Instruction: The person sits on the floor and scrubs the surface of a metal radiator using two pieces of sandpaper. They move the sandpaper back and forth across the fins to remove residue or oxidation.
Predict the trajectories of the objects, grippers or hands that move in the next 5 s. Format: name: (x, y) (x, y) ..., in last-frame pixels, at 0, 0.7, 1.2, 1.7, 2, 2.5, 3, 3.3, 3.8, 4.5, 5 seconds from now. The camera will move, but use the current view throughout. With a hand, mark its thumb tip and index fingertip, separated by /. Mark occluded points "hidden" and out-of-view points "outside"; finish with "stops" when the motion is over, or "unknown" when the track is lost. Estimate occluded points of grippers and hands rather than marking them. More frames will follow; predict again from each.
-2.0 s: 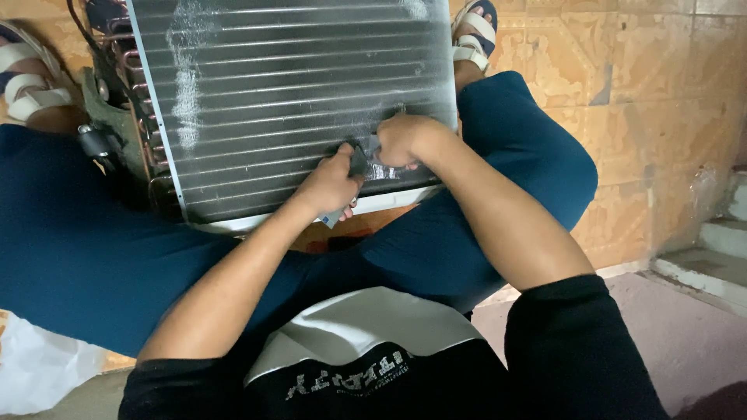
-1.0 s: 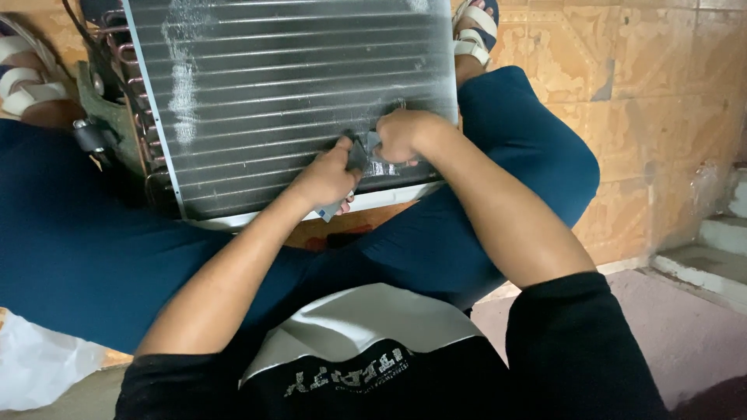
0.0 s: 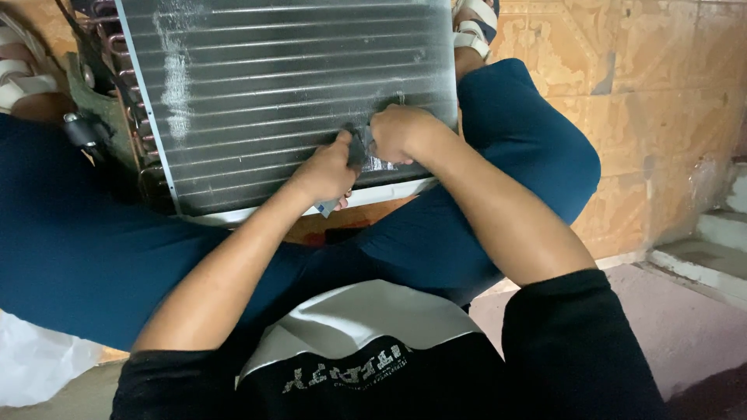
left hand: (356, 169)/(348, 147) (355, 169)/(349, 148) (356, 165)/(355, 147) (354, 166)/(357, 148) (344, 154)/(348, 139) (351, 165)/(352, 152) (350, 166)/(352, 153) (350, 168)/(351, 153) (354, 168)/(354, 153) (350, 157)/(354, 142) (354, 169)/(356, 156)
right hand: (382, 144)/(401, 158) (380, 146)/(397, 158) (375, 147)/(395, 160) (375, 149)/(395, 161) (380, 136)/(403, 142) (376, 149)/(401, 161) (378, 150)/(399, 162) (380, 150)/(401, 161) (379, 148)/(391, 157) (378, 144)/(394, 149) (383, 152)/(406, 164)

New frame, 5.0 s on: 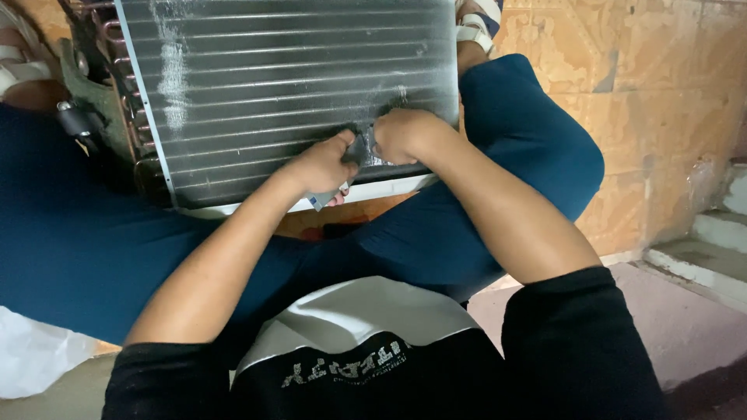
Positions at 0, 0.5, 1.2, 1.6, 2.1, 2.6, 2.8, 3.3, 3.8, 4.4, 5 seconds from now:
right hand: (384, 149)/(406, 161) (386, 150)/(404, 161) (387, 147)/(399, 153) (405, 129)/(411, 135) (422, 128)/(426, 132) (414, 134)/(420, 146) (404, 137)/(411, 145) (402, 139)/(415, 148) (400, 139)/(418, 147) (396, 137)/(414, 148) (395, 134)/(413, 148)

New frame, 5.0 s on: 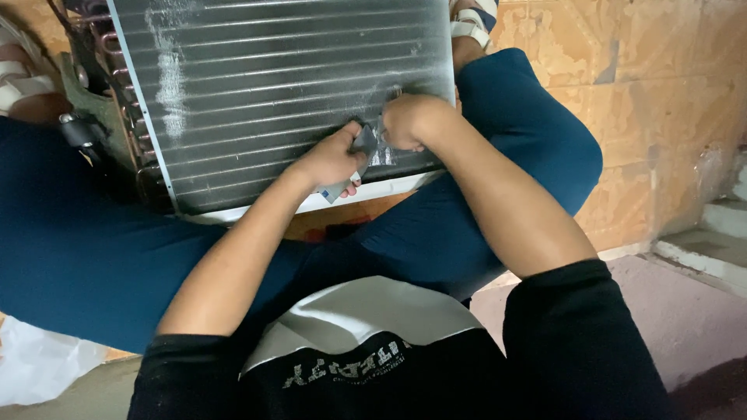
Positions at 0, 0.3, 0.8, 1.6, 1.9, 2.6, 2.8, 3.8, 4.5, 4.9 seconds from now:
gray sandpaper strip with blue mark: (353, 162) (353, 162) (353, 163) (351, 163) (352, 163) (352, 164) (352, 163) (352, 169) (346, 160) (306, 129)
pale gray sandpaper strip: (382, 129) (381, 129) (380, 133) (378, 133) (378, 131) (377, 130) (381, 131) (378, 139) (380, 125) (366, 104)
left hand: (362, 154)/(367, 147) (361, 154)/(366, 147) (362, 155)/(364, 145) (361, 155)/(364, 146) (361, 156)/(364, 148) (362, 158)/(364, 142) (361, 159)/(364, 142) (362, 165)/(363, 153) (355, 153)/(359, 140) (317, 124)/(306, 98)
right hand: (393, 132)/(412, 145) (393, 136)/(411, 146) (400, 146)/(408, 154) (405, 143)/(406, 147) (409, 147)/(410, 149) (385, 141)/(404, 154) (387, 141)/(411, 154) (398, 149)/(410, 158) (385, 136)/(400, 147) (389, 108)/(386, 73)

